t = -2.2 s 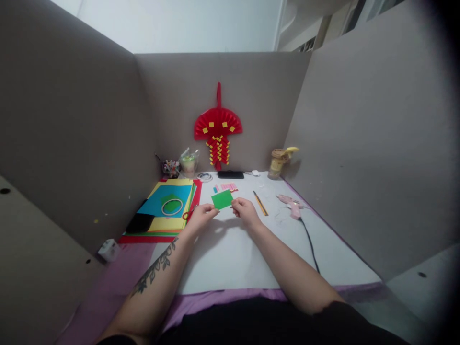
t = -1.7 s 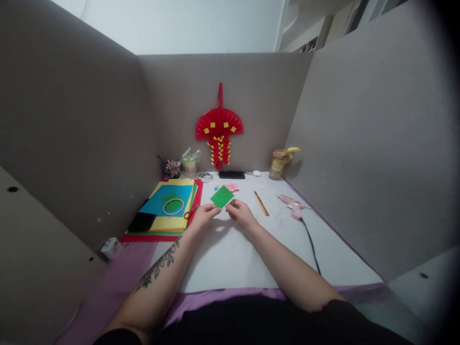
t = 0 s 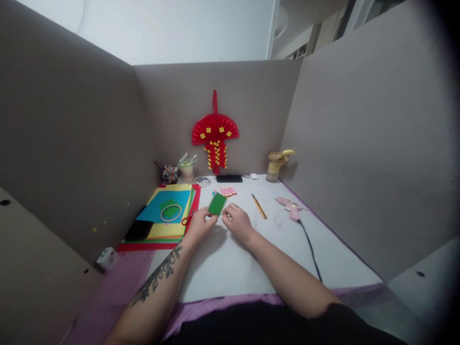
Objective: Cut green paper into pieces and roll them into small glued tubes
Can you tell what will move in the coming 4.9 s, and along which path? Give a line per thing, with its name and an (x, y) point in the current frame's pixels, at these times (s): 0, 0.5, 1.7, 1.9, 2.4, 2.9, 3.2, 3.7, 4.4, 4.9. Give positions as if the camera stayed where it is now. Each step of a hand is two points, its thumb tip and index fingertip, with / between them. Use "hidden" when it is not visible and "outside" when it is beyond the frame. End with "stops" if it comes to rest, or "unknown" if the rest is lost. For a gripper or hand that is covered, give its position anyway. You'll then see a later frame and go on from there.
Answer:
green paper square: (217, 204) (219, 207) (221, 224) stops
right hand: (226, 215)/(223, 218) (264, 198)/(266, 198) (222, 215)/(220, 216) (222, 215)/(220, 217) (223, 215)/(220, 216) (223, 214)/(221, 215) (224, 213)/(223, 216) (224, 213)/(222, 212) (223, 214)/(222, 216) (224, 213)/(222, 216)

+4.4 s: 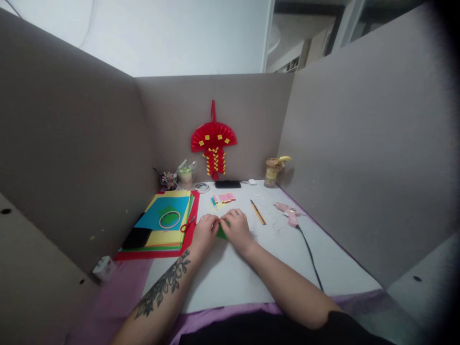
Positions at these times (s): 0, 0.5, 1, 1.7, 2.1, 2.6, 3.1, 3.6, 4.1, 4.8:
green paper square: (221, 231) (223, 231) (222, 232) (217, 218) (219, 220) (220, 226) stops
yellow paper strip: (219, 204) (219, 204) (219, 204) (219, 204) (219, 204) (219, 204) (219, 205) (220, 205) (222, 205) (218, 219)
left hand: (217, 222)/(220, 224) (218, 222)/(220, 225) (218, 223)/(220, 225) (207, 214)/(208, 218) (210, 216)/(210, 219) (209, 222)/(212, 223) (210, 230)/(216, 227) (209, 227)/(214, 225) (216, 225)/(216, 220) (209, 212)/(215, 218)
right hand: (222, 220)/(221, 222) (224, 219)/(221, 222) (224, 221)/(222, 223) (276, 202)/(276, 198) (227, 218)/(228, 206) (227, 225)/(224, 214) (228, 206)/(225, 204) (227, 205)/(226, 205) (232, 204)/(229, 203) (226, 218)/(223, 219)

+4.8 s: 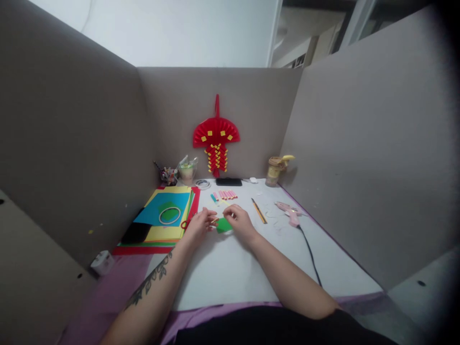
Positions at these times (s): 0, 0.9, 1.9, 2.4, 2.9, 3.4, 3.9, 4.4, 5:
yellow paper strip: (220, 217) (218, 216) (179, 200) (200, 208) (210, 209) (204, 204) (205, 210) stops
red-handled scissors: (185, 224) (185, 224) (192, 221) (209, 206) (210, 212) (222, 213) (214, 230) stops
left hand: (209, 209)/(215, 215) (218, 216)/(216, 214) (184, 203)/(183, 205) (202, 209)/(201, 210) (213, 215)/(212, 217) (208, 210)/(206, 212) (206, 212)/(203, 208) stops
right hand: (227, 215)/(224, 217) (222, 221)/(221, 220) (197, 227)/(198, 226) (214, 214)/(212, 213) (210, 218)/(207, 219) (217, 217)/(219, 219) (214, 239)/(215, 243) stops

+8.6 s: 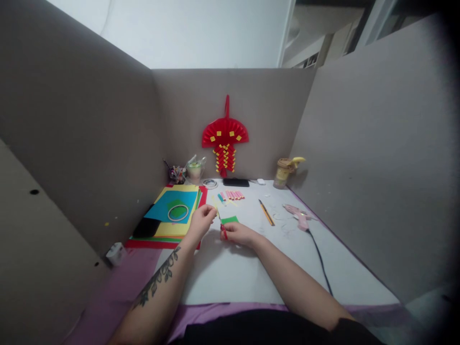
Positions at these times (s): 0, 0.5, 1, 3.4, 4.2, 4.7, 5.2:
left hand: (216, 211)/(216, 214) (214, 211)/(215, 215) (215, 211)/(216, 216) (245, 216)/(243, 219) (219, 207)/(218, 212) stops

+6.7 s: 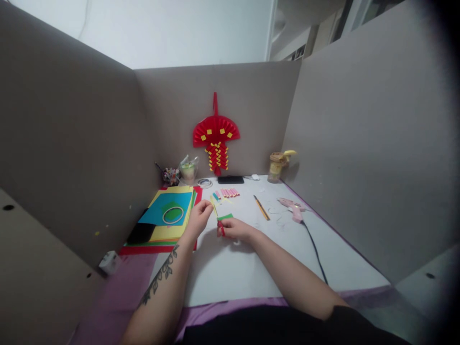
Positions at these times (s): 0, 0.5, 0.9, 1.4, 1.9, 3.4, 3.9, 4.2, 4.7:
left hand: (212, 206)/(211, 211) (213, 207)/(213, 212) (212, 206)/(211, 210) (212, 206)/(212, 211) (213, 207)/(213, 212) (212, 207)/(211, 212) (214, 208)/(213, 213) (215, 205)/(215, 204) (220, 208)/(221, 206)

